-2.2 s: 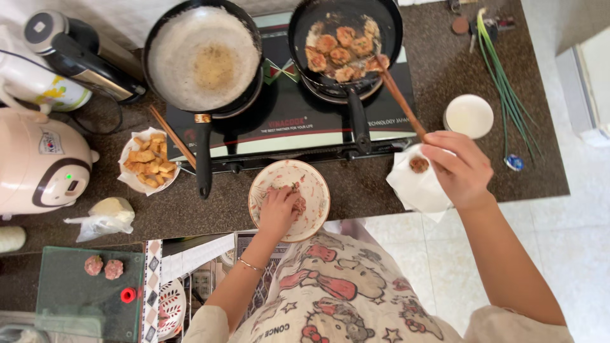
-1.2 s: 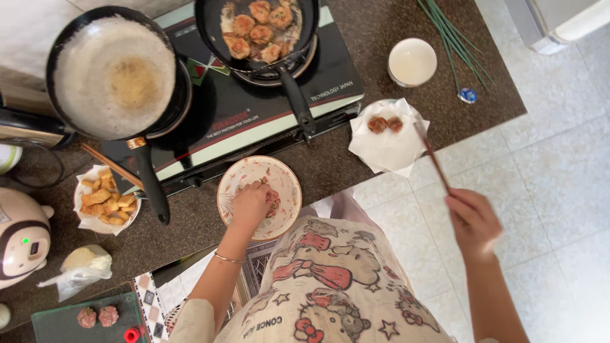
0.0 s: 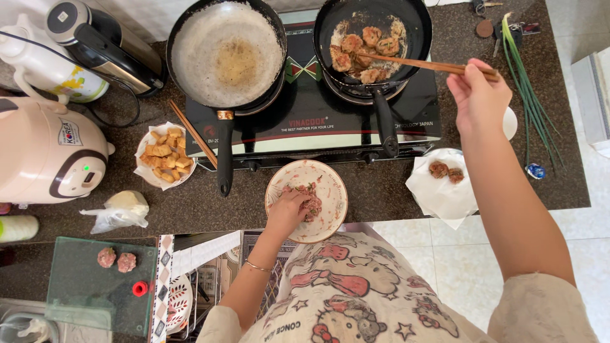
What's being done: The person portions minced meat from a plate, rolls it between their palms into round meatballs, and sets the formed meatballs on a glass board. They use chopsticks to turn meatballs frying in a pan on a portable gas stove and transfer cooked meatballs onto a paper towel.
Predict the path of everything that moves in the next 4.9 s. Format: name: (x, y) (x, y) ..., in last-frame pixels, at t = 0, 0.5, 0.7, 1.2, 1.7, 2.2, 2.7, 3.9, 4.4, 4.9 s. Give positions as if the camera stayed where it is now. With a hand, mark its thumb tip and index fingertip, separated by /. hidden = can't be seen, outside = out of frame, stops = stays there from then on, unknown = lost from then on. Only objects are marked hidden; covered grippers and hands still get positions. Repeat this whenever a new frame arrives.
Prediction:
pair of wooden chopsticks: (424, 65) (444, 70) (436, 72) (436, 60) (430, 59) (408, 56) (417, 31) (421, 37) (450, 18) (459, 23)
golden fried meatball: (371, 75) (370, 74) (370, 74) (358, 73) stops
golden fried meatball: (371, 35) (371, 35) (371, 35) (371, 35) (371, 35) (371, 35) (371, 35) (373, 24) stops
right hand: (472, 65)/(473, 60) (480, 71)/(482, 62) (465, 77)/(465, 70) (473, 51)/(473, 44) (468, 52)/(466, 44) (426, 64)/(424, 55) (459, 24)/(459, 19) (440, 45)/(440, 37) (488, 12)/(488, 6) (495, 20)/(494, 12)

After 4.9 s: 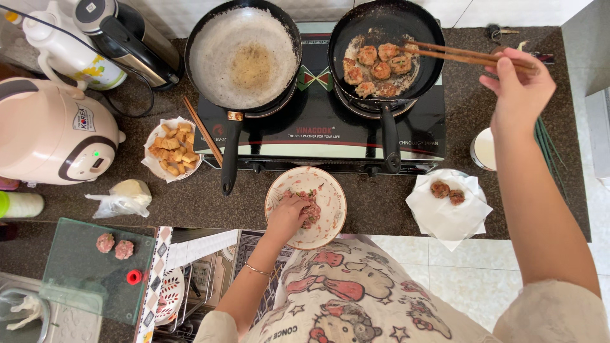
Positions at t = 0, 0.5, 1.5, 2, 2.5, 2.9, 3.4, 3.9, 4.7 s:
pair of wooden chopsticks: (467, 56) (446, 81) (465, 74) (454, 78) (436, 84) (465, 83) (441, 92) (398, 88) (492, 99)
right hand: (502, 58)/(502, 50) (467, 94)/(468, 88) (506, 78)/(509, 71) (496, 79)/(497, 74) (458, 104)/(460, 97) (487, 102)/(491, 91) (462, 106)/(463, 96) (420, 100)/(420, 91) (495, 134)/(499, 126)

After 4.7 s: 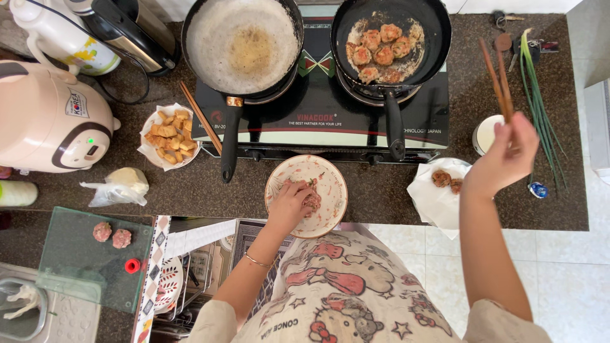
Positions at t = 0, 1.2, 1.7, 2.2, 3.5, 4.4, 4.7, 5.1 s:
pair of wooden chopsticks: (499, 88) (457, 113) stops
raw herb-flecked meatball: hidden (297, 182) (311, 188) (341, 189) (307, 185) (292, 222) (277, 256) (213, 336)
left hand: (308, 211)/(309, 193) (304, 190)/(303, 176) (297, 189)/(301, 174) (294, 200)/(298, 194) (291, 184)/(298, 171) (289, 200)/(310, 199) (267, 227)/(275, 238) (199, 296)/(221, 319)
right hand: (502, 124)/(507, 116) (340, 192)/(336, 181) (323, 175)/(312, 177) (352, 182)/(340, 179) (323, 180)/(313, 175) (287, 245)/(301, 212) outside/(288, 302) outside

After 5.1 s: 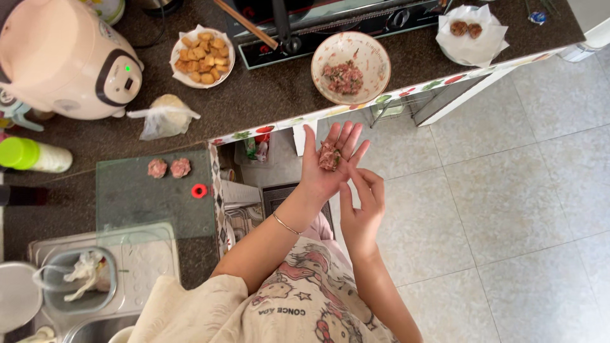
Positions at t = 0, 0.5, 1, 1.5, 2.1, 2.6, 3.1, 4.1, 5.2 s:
raw herb-flecked meatball: (329, 157) (290, 186) (261, 198) (255, 206) (286, 221) (291, 228) (288, 229) (287, 231) hidden
left hand: (303, 126)/(335, 130) (281, 153)/(291, 159) (259, 164)/(267, 164) (247, 171)/(262, 169) (287, 241)/(294, 211) (287, 245)/(297, 229) (270, 243)/(296, 233) (287, 252)/(298, 224) (286, 252)/(297, 235)
right hand: (346, 185)/(350, 168) (296, 206)/(296, 191) (270, 223)/(271, 209) (252, 222)/(251, 208) (310, 201)/(297, 189) (310, 207)/(293, 205) (310, 210)/(291, 209) (311, 204)/(293, 198) (318, 207)/(283, 202)

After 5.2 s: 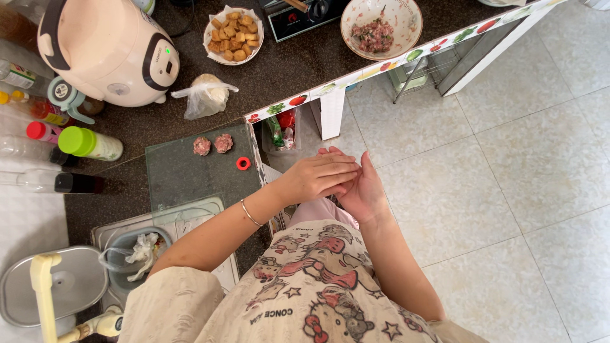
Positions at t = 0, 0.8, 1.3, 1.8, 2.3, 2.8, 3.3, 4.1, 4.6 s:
raw herb-flecked meatball: hidden hidden hidden hidden (261, 154) (170, 153) (178, 143) (175, 136) (175, 136)
left hand: (344, 193)/(355, 173) (343, 194)/(352, 175) (343, 192)/(350, 178) (320, 190)/(323, 178) (251, 155)/(260, 144) (168, 144)/(164, 138) (189, 149)/(162, 133) (232, 136)/(210, 119) (230, 139)/(209, 127)
right hand: (368, 152)/(332, 150) (354, 153)/(326, 150) (355, 155)/(327, 153) (334, 157)/(307, 160) (314, 140)/(285, 162) (358, 149)/(335, 156) (379, 156)/(357, 158) (423, 145)/(403, 142) (431, 73)/(413, 75)

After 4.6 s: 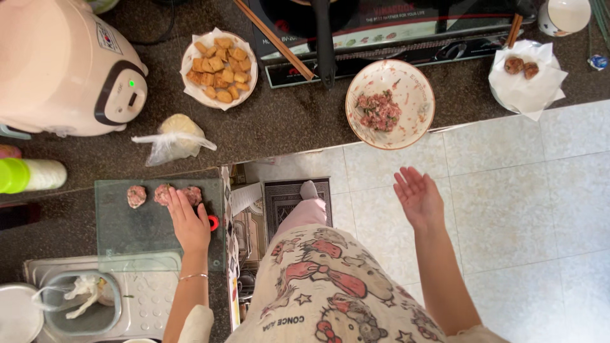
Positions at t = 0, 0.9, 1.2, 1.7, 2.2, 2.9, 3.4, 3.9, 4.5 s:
small pinch of raw mince: hidden (391, 117) (403, 114) (397, 107) (353, 113) (219, 205) (216, 202) (216, 201) (201, 209)
left hand: (201, 201)/(178, 187) (263, 154)/(256, 138) (339, 124)/(340, 112) (384, 79)/(403, 80) (329, 90)/(345, 92) (199, 200)/(198, 193) (197, 195)/(199, 186) (198, 198)/(198, 189) (186, 210)/(194, 200)
right hand: (427, 175)/(409, 169) (389, 116)/(388, 103) (401, 107)/(400, 104) (407, 112)/(402, 98) (378, 116)/(373, 109) (198, 176)/(176, 166) (197, 174)/(187, 170) (196, 167)/(197, 164) (212, 209)/(200, 212)

